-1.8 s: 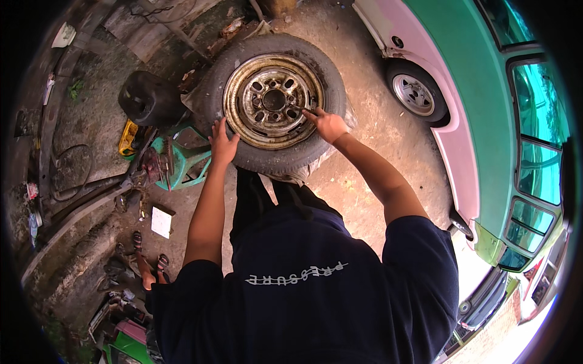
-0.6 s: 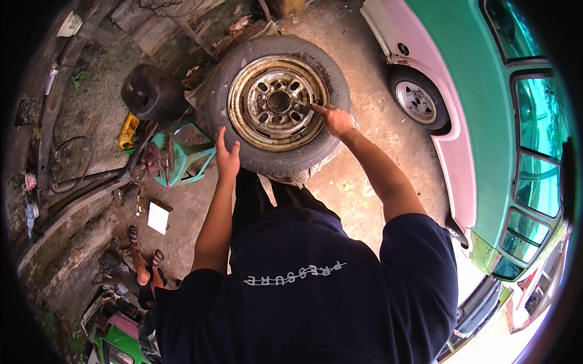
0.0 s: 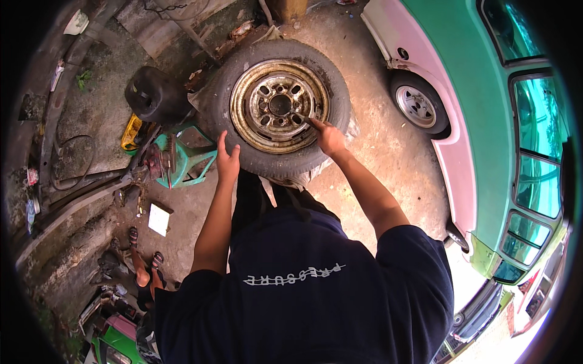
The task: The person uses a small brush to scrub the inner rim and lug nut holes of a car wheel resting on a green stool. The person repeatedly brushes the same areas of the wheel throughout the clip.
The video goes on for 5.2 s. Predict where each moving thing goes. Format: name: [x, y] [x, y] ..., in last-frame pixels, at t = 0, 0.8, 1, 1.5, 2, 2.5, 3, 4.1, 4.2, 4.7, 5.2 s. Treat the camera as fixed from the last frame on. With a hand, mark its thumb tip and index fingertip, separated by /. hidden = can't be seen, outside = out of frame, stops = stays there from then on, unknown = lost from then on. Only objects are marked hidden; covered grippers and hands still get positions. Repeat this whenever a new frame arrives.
small scrubbing brush: [308, 120] [311, 110] [315, 109] [315, 105] [312, 109] [311, 111] [314, 120] [312, 121] [309, 121] [308, 127] [301, 122]
left hand: [237, 145]/[226, 131] [236, 139]/[228, 126] [236, 141]/[227, 128] [236, 143]/[229, 130] [237, 146]/[229, 133] [238, 144]/[231, 131] [237, 146]/[232, 131] [258, 140]/[247, 129] [259, 142]/[248, 131] [237, 132]/[234, 117] [237, 134]/[235, 119]
right hand: [319, 128]/[312, 117] [317, 116]/[316, 106] [321, 117]/[319, 110] [321, 114]/[319, 105] [318, 116]/[315, 108] [315, 120]/[315, 111] [316, 128]/[318, 119] [317, 128]/[315, 119] [314, 128]/[312, 119] [310, 133]/[312, 125] [303, 132]/[308, 124]

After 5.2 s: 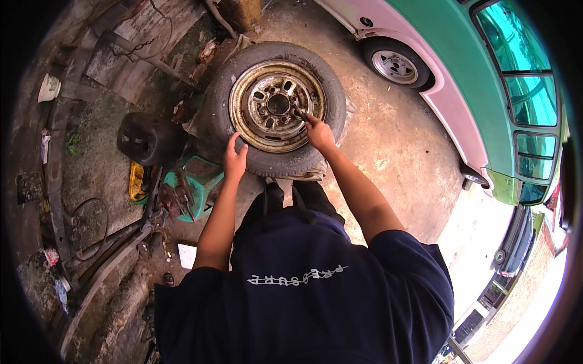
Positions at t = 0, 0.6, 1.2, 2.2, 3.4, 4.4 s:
left hand: [245, 145]/[238, 132] [247, 150]/[240, 135] [247, 150]/[241, 135] [245, 149]/[240, 135] [241, 124]/[235, 109] [242, 123]/[233, 107]

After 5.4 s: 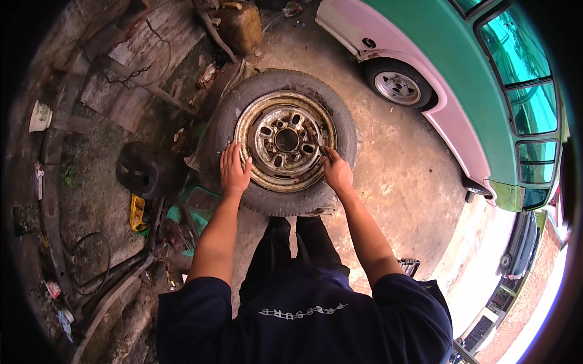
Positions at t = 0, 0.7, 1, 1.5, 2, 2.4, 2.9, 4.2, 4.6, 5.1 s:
small scrubbing brush: [322, 150] [310, 159] [312, 151] [311, 152] [309, 171] [321, 134] [317, 135] [319, 139] [318, 140] [321, 147]
right hand: [324, 159]/[327, 150] [319, 167]/[313, 160] [319, 160]/[315, 150] [319, 163]/[317, 153] [317, 179]/[315, 167] [320, 144]/[322, 133] [316, 148]/[318, 135] [322, 151]/[322, 137] [322, 150]/[321, 137] [325, 158]/[326, 144]

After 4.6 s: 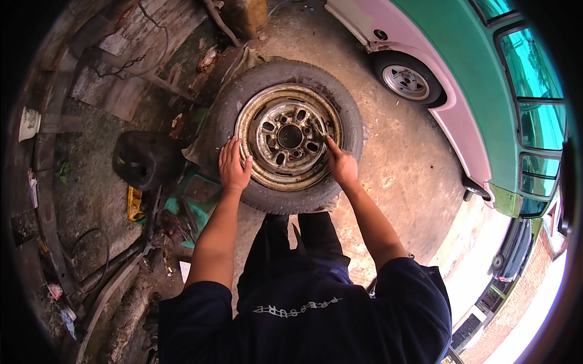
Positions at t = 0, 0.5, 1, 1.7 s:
small scrubbing brush: [323, 136] [326, 144] [311, 156] [315, 164]
right hand: [326, 148]/[326, 134] [329, 157]/[331, 142] [320, 170]/[323, 159] [324, 178]/[320, 165]

